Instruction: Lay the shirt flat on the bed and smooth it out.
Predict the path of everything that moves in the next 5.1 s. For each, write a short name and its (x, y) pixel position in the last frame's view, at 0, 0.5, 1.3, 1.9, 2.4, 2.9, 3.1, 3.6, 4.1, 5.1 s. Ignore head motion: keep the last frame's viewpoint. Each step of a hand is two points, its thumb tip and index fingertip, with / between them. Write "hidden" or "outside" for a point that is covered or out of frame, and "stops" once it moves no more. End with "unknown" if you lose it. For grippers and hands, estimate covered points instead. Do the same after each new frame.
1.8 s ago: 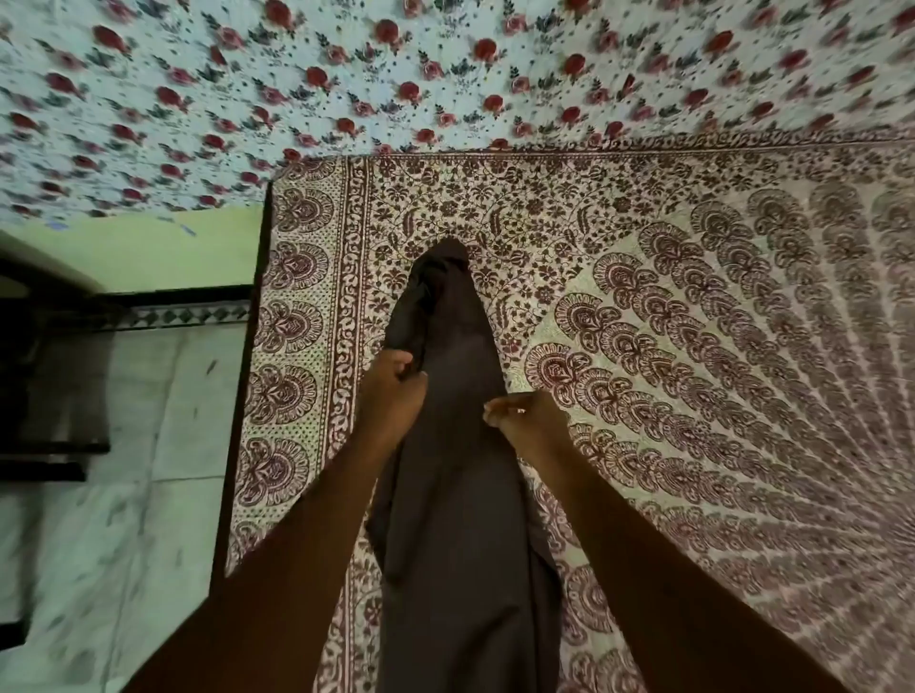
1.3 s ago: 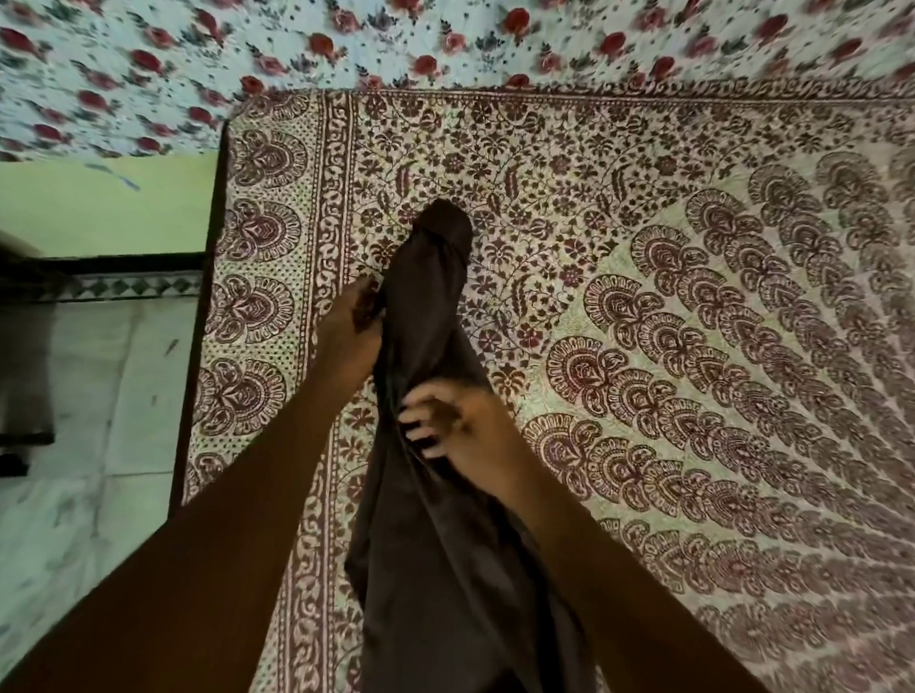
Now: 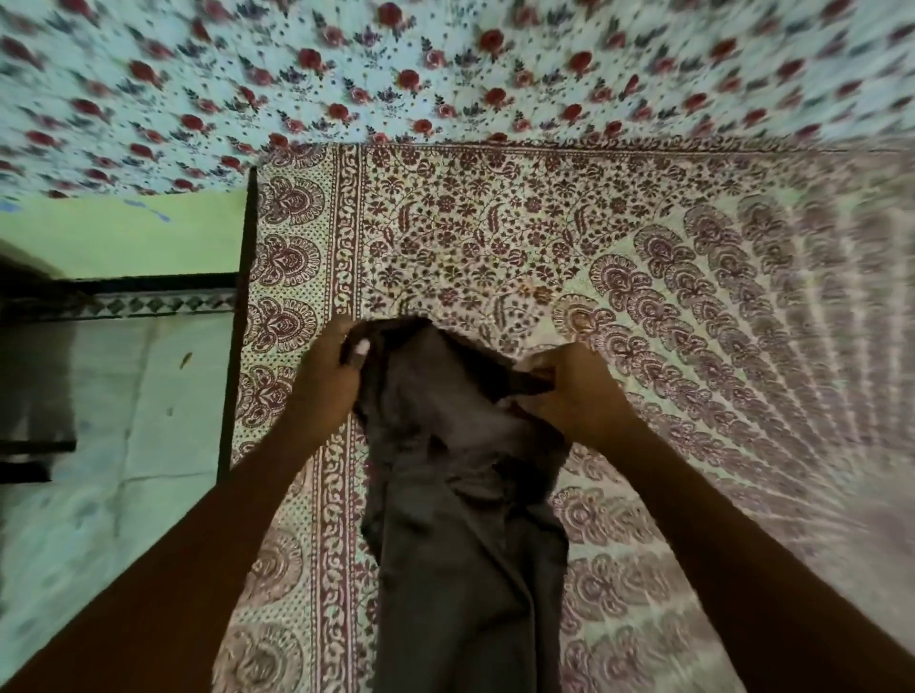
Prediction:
dark brown long-sleeved shirt: (460, 514) outside hidden hidden hidden hidden hidden outside outside (799, 522)
right hand: (504, 402)/(514, 373) outside unknown

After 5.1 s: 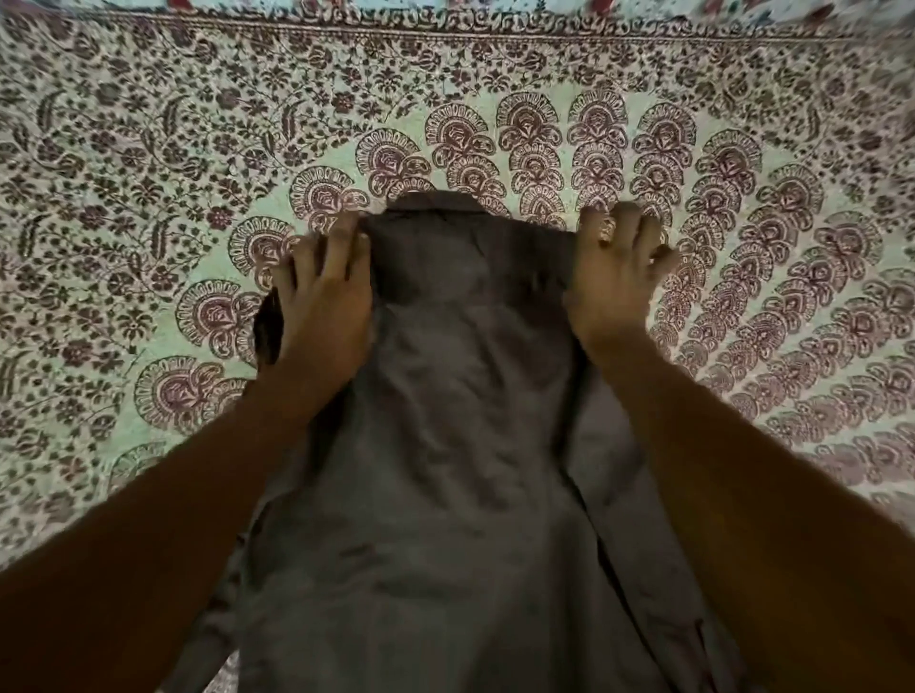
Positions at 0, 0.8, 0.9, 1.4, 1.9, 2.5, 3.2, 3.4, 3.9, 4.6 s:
dark brown long-sleeved shirt: (450, 493) (450, 446) (457, 443) (453, 440) (450, 461) (451, 505) (454, 536) (443, 525) (443, 533) (449, 541)
left hand: (357, 315)/(353, 239) (431, 399)/(394, 275) (430, 399)/(393, 276) (431, 398)/(395, 275) (429, 397)/(397, 281) (356, 488)/(313, 428) (395, 548)/(369, 483) (462, 619)/(436, 530) (464, 607)/(437, 523) (462, 605)/(440, 529)
right hand: (588, 280)/(602, 223) (495, 313)/(507, 265) (570, 271)/(598, 234) (552, 324)/(581, 281) (556, 369)/(598, 324) (579, 427)/(630, 395) (641, 547)/(653, 529) (626, 567)/(664, 569) (635, 584)/(664, 591) (687, 655)/(695, 691)

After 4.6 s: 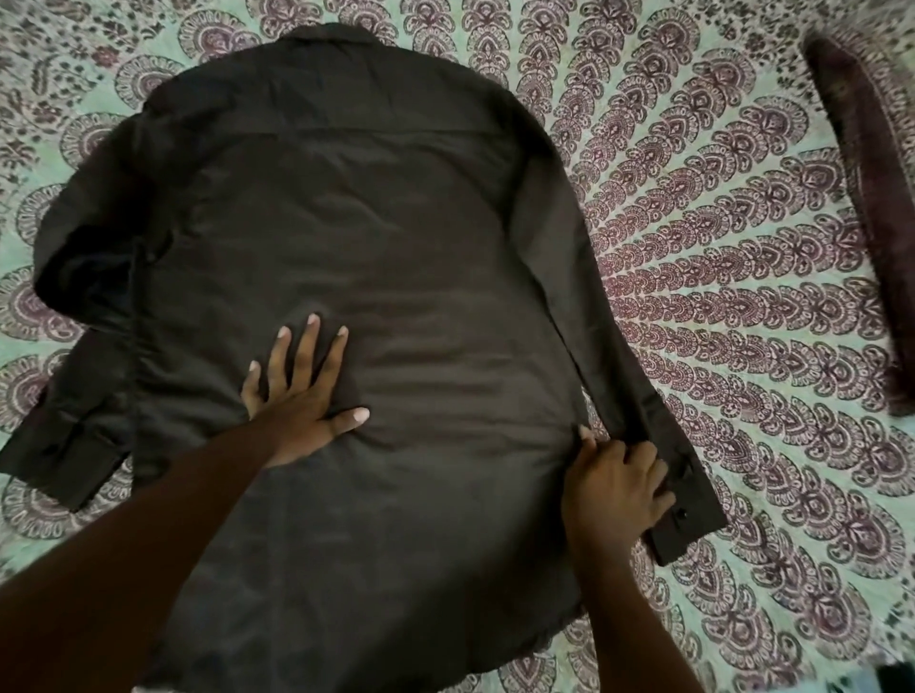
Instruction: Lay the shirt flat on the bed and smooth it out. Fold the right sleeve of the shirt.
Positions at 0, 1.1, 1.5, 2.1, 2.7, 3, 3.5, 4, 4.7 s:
dark brown long-sleeved shirt: (350, 343) (349, 367) (337, 371) (331, 375) (334, 388) (344, 391) (353, 386) (366, 358) (400, 318)
left hand: (371, 411)/(342, 334) (132, 652)/(112, 657) (251, 611)/(221, 507) (283, 663)/(226, 486) (274, 668)/(223, 550) (318, 653)/(272, 553) (456, 598)/(429, 520) (587, 503)/(565, 417) (600, 440)/(557, 393)
right hand: (591, 435)/(603, 473) (606, 598)/(629, 592) (408, 559)/(433, 489) (429, 581)/(501, 534) (512, 561)/(573, 519) (356, 569)/(364, 498) (500, 536)/(518, 480) (669, 466)/(709, 459) (858, 286)/(870, 296)

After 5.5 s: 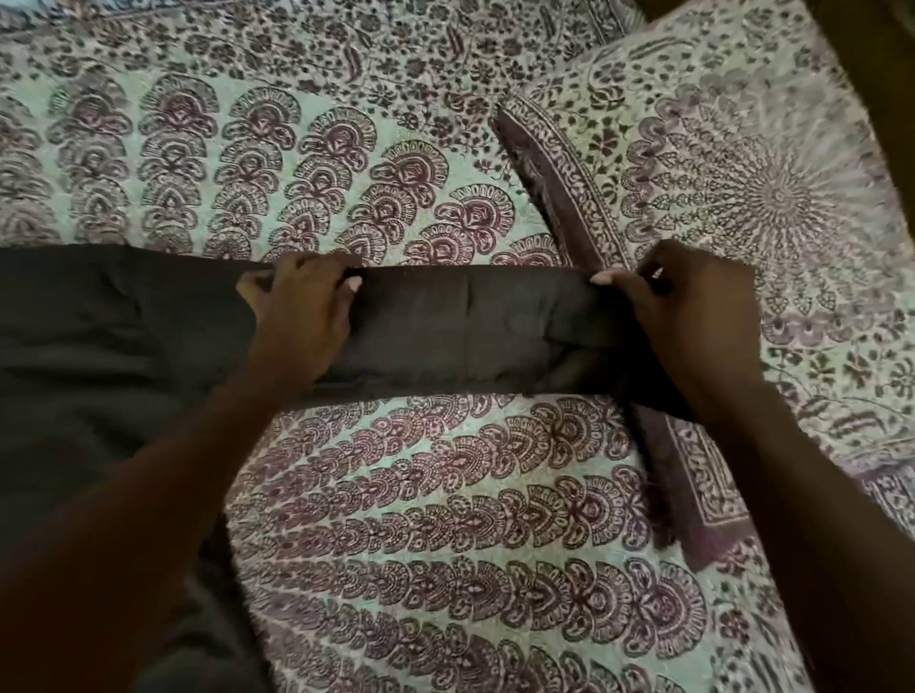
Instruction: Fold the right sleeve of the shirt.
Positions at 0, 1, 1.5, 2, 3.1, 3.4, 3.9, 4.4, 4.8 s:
dark brown long-sleeved shirt: (71, 443) (143, 422) outside outside outside outside (20, 495) (93, 427) (81, 451)
left hand: (349, 278)/(357, 266) (411, 325)/(404, 281) (86, 381)/(69, 345) (28, 420)/outside (29, 417)/outside (58, 411)/(28, 368) (365, 372)/(334, 302) (380, 369)/(342, 295) (380, 370)/(342, 297)
right hand: (602, 266)/(638, 281) (486, 364)/(496, 301) (222, 370)/(233, 310) (82, 337)/(95, 282) (244, 314)/(302, 263) (235, 360)/(261, 299) (419, 356)/(447, 299) (506, 335)/(566, 290) (513, 350)/(569, 286)

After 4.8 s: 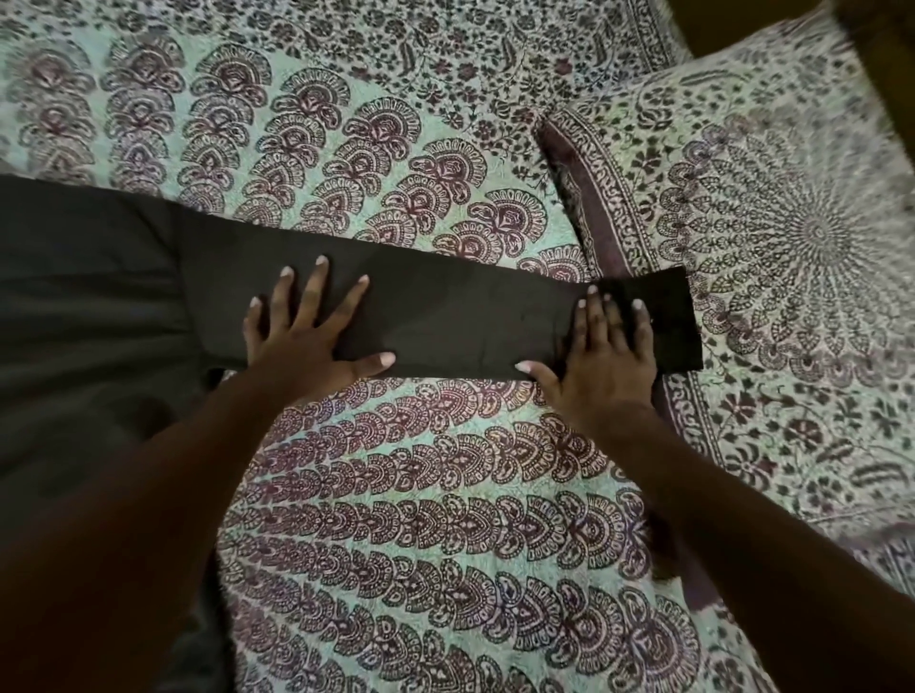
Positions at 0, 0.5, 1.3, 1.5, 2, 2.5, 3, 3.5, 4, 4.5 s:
dark brown long-sleeved shirt: (79, 386) outside outside outside outside outside outside outside outside outside
left hand: (393, 355)/(366, 276) (122, 450)/(99, 413) (73, 541)/(17, 474) (66, 542)/(11, 476) (70, 567)/(15, 489) outside outside outside outside outside
right hand: (531, 354)/(594, 299) (325, 374)/(351, 307) (92, 364)/(129, 284) (108, 456)/(118, 372) (102, 484)/(115, 397) (69, 595)/(82, 500) outside/(233, 665) outside outside outside

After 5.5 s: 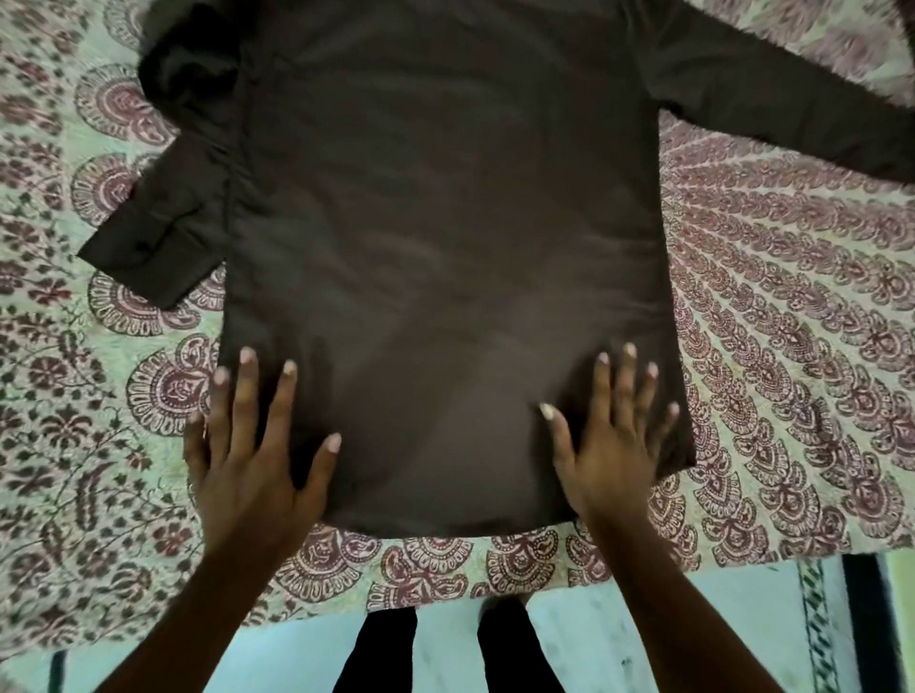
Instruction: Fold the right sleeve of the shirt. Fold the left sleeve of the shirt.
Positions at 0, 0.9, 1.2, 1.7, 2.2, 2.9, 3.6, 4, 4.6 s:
dark brown long-sleeved shirt: (450, 229) (442, 203) (449, 189) (454, 184) (319, 127) (117, 24) (177, 39) (269, 56) (380, 105)
left hand: (330, 439)/(284, 373) (242, 428)/(232, 356) (195, 358)/(197, 304) (139, 237)/(113, 226) outside outside outside outside outside
right hand: (551, 406)/(605, 359) (303, 339)/(314, 262) (274, 457)/(245, 387) (267, 280)/(285, 251) (14, 103)/(93, 107) (2, 66)/(37, 77) outside (11, 5)/outside (253, 7)/(284, 5)

